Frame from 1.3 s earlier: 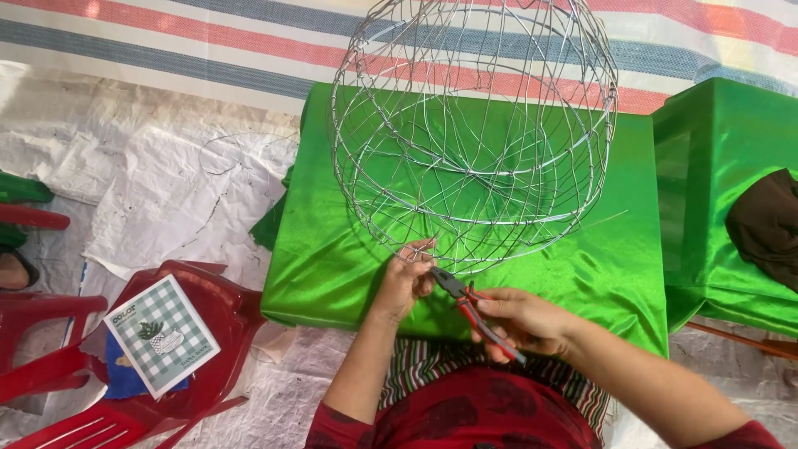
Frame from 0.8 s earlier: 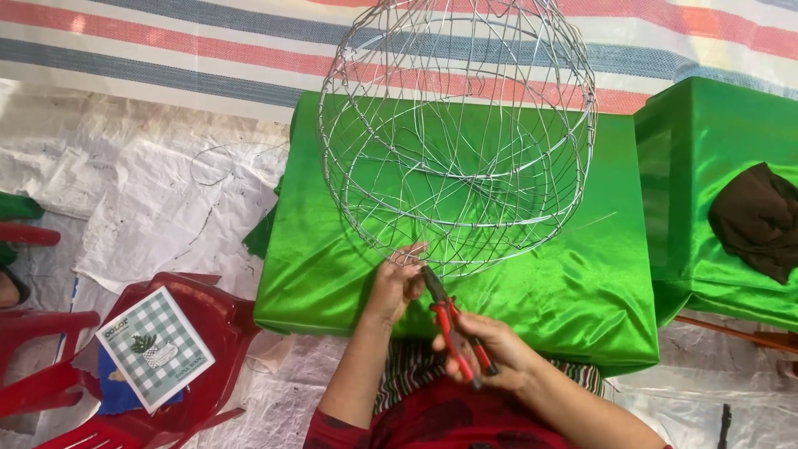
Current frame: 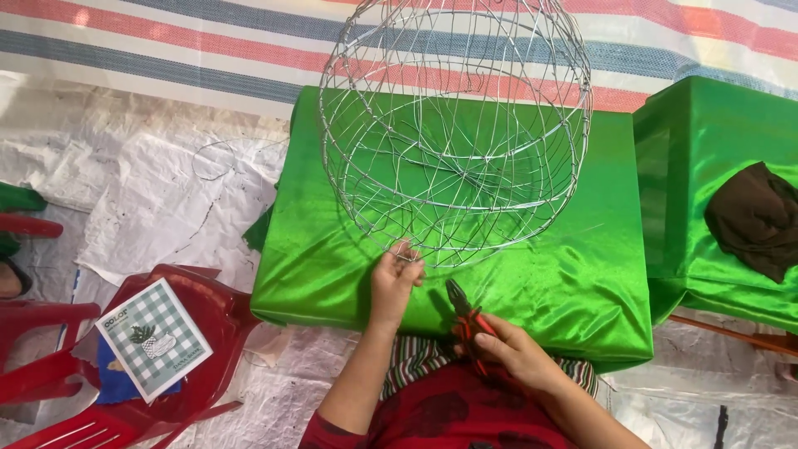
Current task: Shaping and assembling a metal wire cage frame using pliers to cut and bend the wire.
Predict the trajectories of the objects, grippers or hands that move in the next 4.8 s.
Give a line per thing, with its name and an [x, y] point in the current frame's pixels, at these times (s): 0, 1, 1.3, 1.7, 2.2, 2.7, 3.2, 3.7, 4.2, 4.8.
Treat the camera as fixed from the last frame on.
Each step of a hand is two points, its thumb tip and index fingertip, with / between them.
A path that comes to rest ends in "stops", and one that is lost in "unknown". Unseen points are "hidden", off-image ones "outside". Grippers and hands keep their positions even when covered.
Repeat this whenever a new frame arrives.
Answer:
round metal wire cage frame: [454, 122] [466, 119] stops
red-handled pliers: [470, 323] [491, 315] [502, 312] [500, 293] [494, 295] [494, 325] [482, 312] [483, 308] [488, 308] [493, 305]
left hand: [420, 263]/[411, 243] [434, 243]/[430, 226] [441, 249]/[429, 230] [454, 244]/[454, 234] [455, 246]/[454, 235] [456, 244]/[457, 235] [458, 242]/[458, 235] stops
right hand: [476, 338]/[461, 320] [496, 332]/[485, 305] [490, 333]/[490, 297] [477, 306]/[479, 278] [474, 303]/[473, 269] [485, 345]/[470, 304] [475, 337]/[464, 292] [474, 330]/[465, 295] [481, 327]/[467, 302] [489, 318]/[477, 305]

